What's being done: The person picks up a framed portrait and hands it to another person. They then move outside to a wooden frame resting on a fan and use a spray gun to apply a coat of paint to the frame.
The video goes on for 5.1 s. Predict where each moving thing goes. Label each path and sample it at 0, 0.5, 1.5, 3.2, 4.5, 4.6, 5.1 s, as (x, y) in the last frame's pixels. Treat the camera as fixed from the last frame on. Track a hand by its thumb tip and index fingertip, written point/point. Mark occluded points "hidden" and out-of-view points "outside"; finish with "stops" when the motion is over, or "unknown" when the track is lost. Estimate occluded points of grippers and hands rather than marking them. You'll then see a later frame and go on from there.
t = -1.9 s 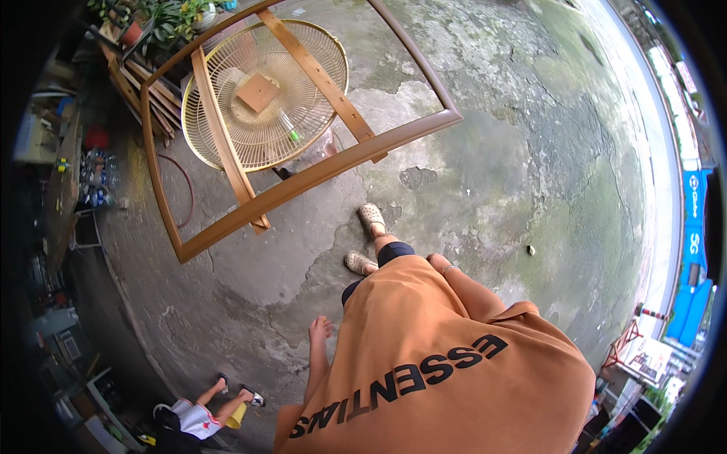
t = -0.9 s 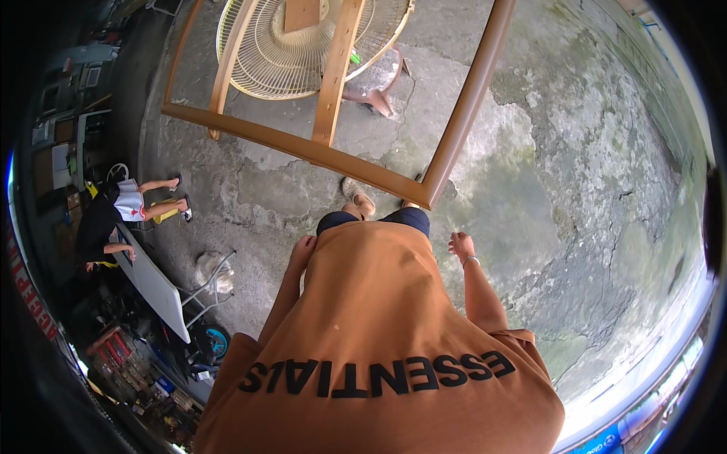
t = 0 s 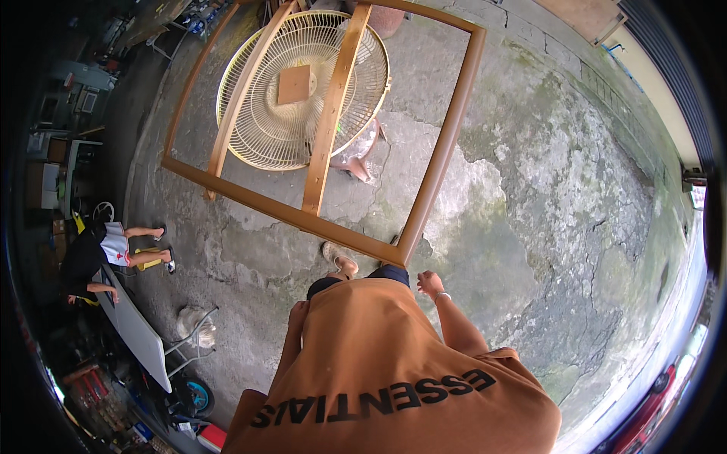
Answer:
left hand: (308, 300)/(308, 303) (306, 299)/(306, 302) (296, 277)/(294, 279) (240, 303)/(244, 302) (75, 217)/(79, 208) (80, 212)/(85, 204) (85, 201)/(85, 196)
right hand: (419, 275)/(418, 278) (414, 267)/(414, 271) (397, 295)/(394, 298) (271, 231)/(283, 230) (80, 241)/(84, 249) (84, 232)/(88, 238) (69, 224)/(68, 225)

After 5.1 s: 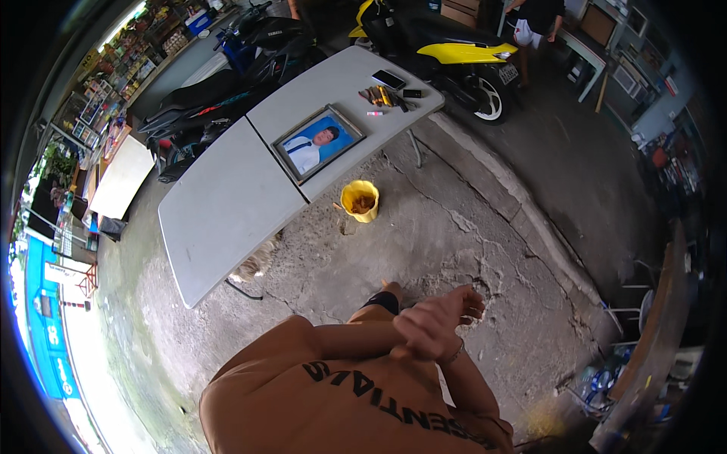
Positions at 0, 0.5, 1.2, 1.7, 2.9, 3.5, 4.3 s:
left hand: (470, 286)/(480, 299) (526, 189)/(530, 204) (555, 142)/(557, 151) (592, 113)/(594, 117) (603, 80)/(605, 82) (607, 71)/(609, 77) (596, 56)/(597, 62)
right hand: (387, 342)/(400, 317) (449, 203)/(451, 209) (545, 115)/(548, 119) (584, 70)/(571, 77) (593, 48)/(589, 50) (599, 61)/(596, 68) (596, 99)/(596, 103)

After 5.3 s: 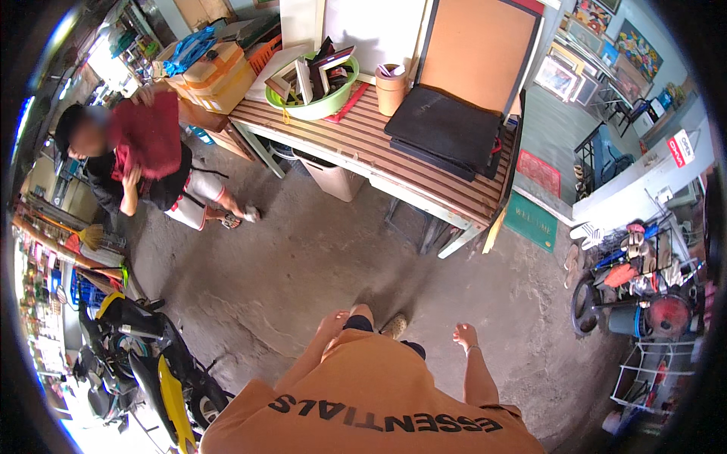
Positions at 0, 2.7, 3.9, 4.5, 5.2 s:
right hand: (457, 323)/(455, 327) (313, 406)/(315, 399) outside outside outside

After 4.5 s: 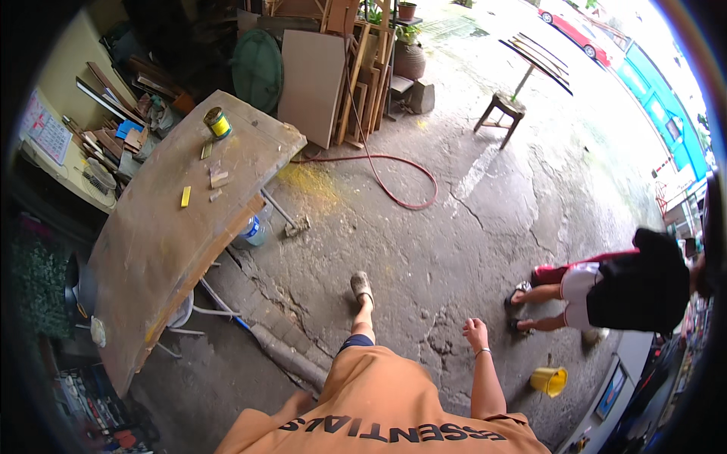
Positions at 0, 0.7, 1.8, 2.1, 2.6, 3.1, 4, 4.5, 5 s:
spray gun with metal paint cup: hidden hidden outside outside (482, 18) (550, 32) (563, 33) (551, 33) (549, 34)
red air hose: (392, 159) (392, 159) (392, 159) (390, 26) (443, 18) (495, 37) (535, 54) stops
left hand: (313, 388)/(315, 394) (348, 108)/(347, 112) (351, 0)/(349, 5) outside (467, 25)/(466, 26) (539, 63)/(534, 54) (487, 58)/(483, 61) (485, 51)/(483, 56) (482, 50)/(481, 56)
right hand: (467, 321)/(464, 325) (435, 226)/(434, 232) (425, 125)/(424, 129) (420, 52)/(426, 54) (462, 18)/(474, 16) (535, 31)/(538, 34) (561, 38)/(561, 41) (551, 38)/(551, 40) (548, 39)/(549, 41)

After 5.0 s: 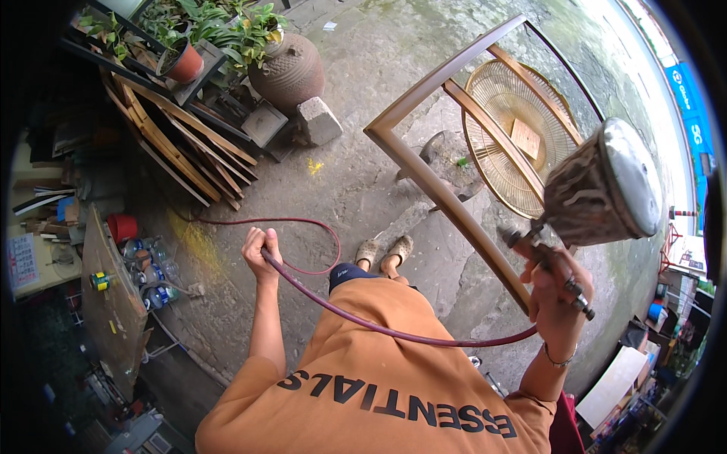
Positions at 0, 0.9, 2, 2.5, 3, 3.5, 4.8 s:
spray gun with metal paint cup: (574, 221) (560, 226) (568, 203) (574, 194) (620, 173) (677, 122) (586, 12)
red air hose: (386, 330) (389, 336) (388, 332) (372, 320) (356, 306) (343, 248) (338, 105)
left hand: (271, 226)/(266, 246) (264, 223)/(260, 242) (251, 219)/(249, 238) (258, 177)/(251, 197) (273, 119)/(258, 141) (284, 18)/(264, 29) outside
right hand: (532, 267)/(534, 264) (525, 266)/(522, 262) (541, 241)/(530, 246) (545, 240)/(540, 234) (599, 193)/(589, 200) (667, 122)/(640, 153) (562, 0)/(562, 18)

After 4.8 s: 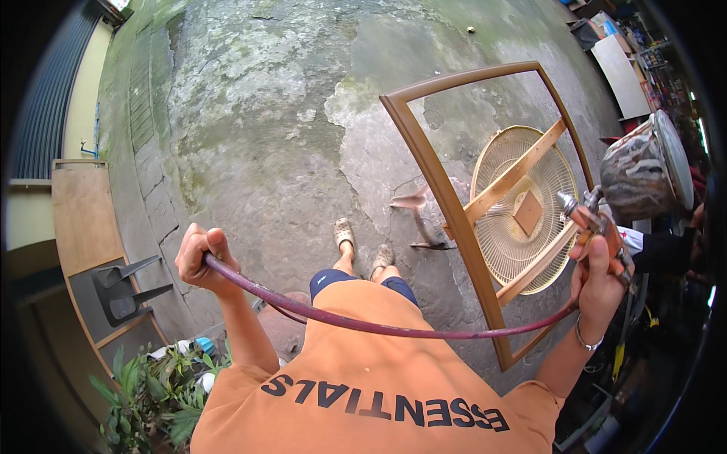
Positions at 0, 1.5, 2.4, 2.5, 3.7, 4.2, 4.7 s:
spray gun with metal paint cup: (619, 199) (619, 177) (641, 171) (641, 170) (628, 114) (638, 121) (627, 100)
red air hose: (386, 330) (409, 263) (483, 187) (483, 182) (504, 83) (500, 80) (499, 76)
left hand: (219, 226)/(215, 252) (281, 182)/(256, 205) (298, 130)/(263, 157) (303, 128)/(266, 154) (354, 20)/(314, 33) (349, 24)/(310, 37) (342, 19)/(306, 33)
right hand: (601, 236)/(585, 223) (597, 212)/(589, 203) (630, 182)/(620, 175) (630, 182)/(622, 176) (613, 116)/(603, 129) (620, 116)/(611, 126) (612, 95)/(605, 100)

